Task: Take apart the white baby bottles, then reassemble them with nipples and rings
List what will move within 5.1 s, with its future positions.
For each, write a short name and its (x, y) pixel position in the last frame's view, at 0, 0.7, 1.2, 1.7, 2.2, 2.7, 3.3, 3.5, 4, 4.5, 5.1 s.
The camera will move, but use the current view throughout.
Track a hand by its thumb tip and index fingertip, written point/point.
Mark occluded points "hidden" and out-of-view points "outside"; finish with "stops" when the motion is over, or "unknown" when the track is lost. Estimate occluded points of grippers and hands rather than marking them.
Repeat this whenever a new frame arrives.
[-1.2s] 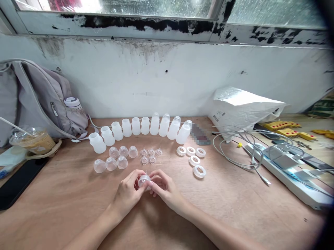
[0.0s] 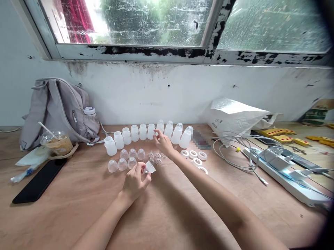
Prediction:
white baby bottle: (151, 131) (155, 134) (175, 166) (170, 169) (167, 177) (170, 175) (171, 175) (171, 175) (171, 178) (170, 180) (171, 175)
white screw ring: (150, 167) (153, 173) (158, 176) (158, 176) (155, 174) (153, 173) (155, 174) (154, 175) (153, 178) (153, 179) (156, 172)
clear silicone nipple: (146, 170) (148, 174) (153, 177) (153, 177) (150, 174) (149, 173) (150, 174) (149, 175) (148, 178) (148, 179) (152, 172)
left hand: (148, 173)/(147, 169) (147, 176)/(149, 175) (152, 176)/(150, 184) (152, 177)/(150, 186) (151, 173)/(152, 173) (150, 168)/(150, 179) (151, 167)/(149, 179) (151, 167)/(150, 180) (150, 167)/(146, 187) (150, 168)/(145, 186) (153, 169)/(152, 172)
right hand: (154, 137)/(153, 132) (159, 136)/(158, 136) (179, 160)/(180, 157) (169, 174)/(171, 160) (170, 183)/(161, 168) (169, 182)/(169, 169) (170, 180)/(169, 169) (170, 182)/(168, 169) (170, 185)/(168, 172) (169, 187)/(167, 175) (169, 175)/(170, 171)

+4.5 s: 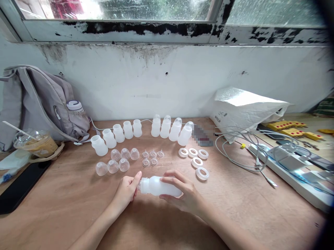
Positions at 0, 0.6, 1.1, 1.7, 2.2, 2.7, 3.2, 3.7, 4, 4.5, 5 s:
white baby bottle: (164, 187) (166, 180) (167, 177) (166, 179) (165, 186) (165, 182) (165, 182) (165, 183) (165, 183) (163, 180) (165, 182)
white screw ring: (145, 185) (149, 177) (150, 173) (150, 176) (149, 184) (149, 180) (149, 180) (149, 181) (148, 182) (146, 179) (149, 181)
clear silicone nipple: (139, 185) (143, 177) (144, 172) (142, 174) (142, 182) (143, 180) (142, 180) (143, 181) (142, 182) (140, 179) (142, 181)
left hand: (142, 171)/(135, 193) (144, 175)/(144, 177) (143, 173)/(144, 169) (147, 177)/(146, 170) (152, 193)/(151, 177) (151, 186)/(150, 174) (151, 184)/(151, 173) (151, 186)/(151, 175) (151, 187)/(151, 176) (151, 182)/(151, 174) (153, 186)/(152, 176)
right hand: (163, 195)/(160, 181) (163, 182)/(164, 176) (164, 177)/(165, 174) (163, 180)/(164, 175) (164, 176)/(164, 182) (164, 174)/(164, 178) (164, 175)/(163, 178) (164, 176)/(164, 178) (163, 177)/(163, 178) (163, 180)/(164, 174) (165, 176)/(167, 178)

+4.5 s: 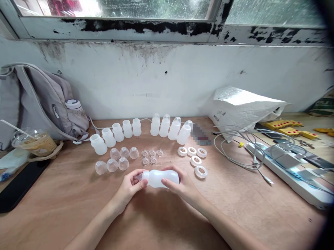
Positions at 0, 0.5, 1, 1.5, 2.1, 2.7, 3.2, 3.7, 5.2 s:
white baby bottle: (163, 178) (165, 180) (164, 181) (167, 175) (171, 168) (170, 172) (168, 174) (167, 178) (162, 176)
clear dome cap: (123, 163) (123, 163) (123, 163) (123, 163) (130, 161) (142, 170) (144, 173) (141, 179) (138, 168)
white screw ring: (146, 177) (148, 180) (147, 181) (152, 172) (156, 164) (153, 170) (151, 174) (149, 178) (146, 171)
clear silicone nipple: (140, 177) (142, 180) (140, 181) (146, 171) (149, 162) (147, 169) (145, 173) (143, 178) (140, 169)
left hand: (151, 180)/(150, 173) (153, 184)/(151, 175) (151, 187)/(149, 179) (143, 177)/(142, 166) (128, 161)/(125, 155) (139, 168)/(139, 166) (141, 170)/(141, 169) (150, 186)/(146, 171) (150, 176)/(143, 163)
right hand: (162, 178)/(163, 172) (165, 174)/(166, 177) (164, 176)/(164, 177) (169, 166)/(168, 171) (174, 164)/(173, 165) (171, 168)/(171, 167) (169, 171)/(169, 169) (168, 175)/(168, 172) (165, 177)/(163, 172)

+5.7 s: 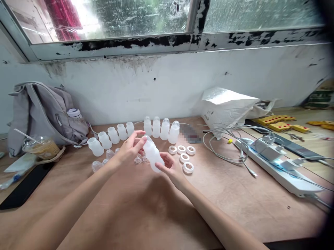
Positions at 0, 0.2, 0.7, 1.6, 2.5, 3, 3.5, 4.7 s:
white baby bottle: (154, 158) (155, 156) (138, 130) stops
clear dome cap: (147, 142) (150, 140) (135, 117) stops
white screw ring: (149, 146) (151, 144) (136, 122) stops
white screw ring: (173, 149) (173, 149) (173, 149) (173, 149) (173, 149) (173, 149) (168, 151) (145, 175)
clear silicone nipple: (138, 160) (138, 160) (138, 160) (138, 160) (138, 160) (138, 161) (144, 174) (145, 175)
left hand: (147, 138)/(147, 134) (156, 145)/(152, 138) (140, 123)/(136, 116) (139, 120)/(138, 118) (133, 163)/(137, 158) (137, 170)/(140, 158) (142, 184)/(149, 177) (142, 171)/(145, 172)
right hand: (156, 163)/(157, 156) (157, 162)/(157, 154) (160, 159)/(160, 155) (158, 161)/(157, 159) (154, 164)/(150, 165) (160, 160)/(156, 160) (169, 153)/(168, 149) (146, 181)/(141, 172)

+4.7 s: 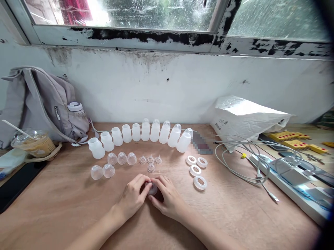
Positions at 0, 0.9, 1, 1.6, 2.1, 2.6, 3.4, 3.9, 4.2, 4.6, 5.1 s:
white screw ring: (152, 189) (152, 188) (151, 189) (151, 188) (155, 187) (156, 185) (150, 181) (149, 186) (146, 188) (162, 172) (161, 172)
clear silicone nipple: (151, 188) (152, 188) (152, 189) (151, 188) (153, 188) (154, 187) (152, 182) (155, 184) (153, 187) (167, 173) (166, 173)
left hand: (150, 184)/(151, 186) (152, 185)/(151, 186) (152, 185)/(150, 188) (150, 184)/(148, 187) (147, 199)/(154, 186) (152, 191)/(155, 182) (147, 183)/(151, 174) (146, 184)/(153, 178) (154, 191)/(153, 184) (150, 171)/(150, 161) (138, 131)/(137, 128)
right hand: (152, 196)/(148, 184) (152, 185)/(151, 183) (153, 185)/(150, 184) (151, 186)/(151, 187) (157, 186)/(159, 185) (157, 183)/(159, 183) (155, 181)/(158, 174) (156, 182)/(156, 185) (157, 185)/(157, 189) (170, 171)/(169, 174) (169, 171)/(169, 173)

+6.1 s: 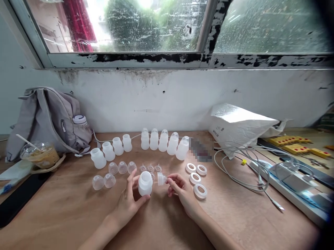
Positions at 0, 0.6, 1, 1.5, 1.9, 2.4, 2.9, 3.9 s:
white baby bottle: (146, 184) (141, 192) (141, 192) (141, 192) (142, 194) (142, 196) (142, 200) (144, 204)
white screw ring: (160, 179) (155, 186) (156, 187) (155, 188) (158, 191) (158, 193) (158, 197) (161, 198)
clear silicone nipple: (165, 180) (161, 183) (161, 185) (161, 186) (163, 189) (163, 193) (165, 197) (169, 197)
left hand: (147, 193)/(136, 169) (139, 199)/(143, 184) (139, 198)/(142, 184) (139, 198)/(142, 183) (141, 201)/(144, 185) (142, 203)/(145, 187) (142, 207)/(147, 190) (147, 214)/(148, 197)
right hand: (168, 178)/(168, 180) (165, 183)/(164, 183) (164, 183)/(163, 185) (164, 184)/(164, 189) (164, 185)/(169, 196) (163, 189)/(168, 200) (159, 202)/(156, 191) (158, 203)/(161, 199)

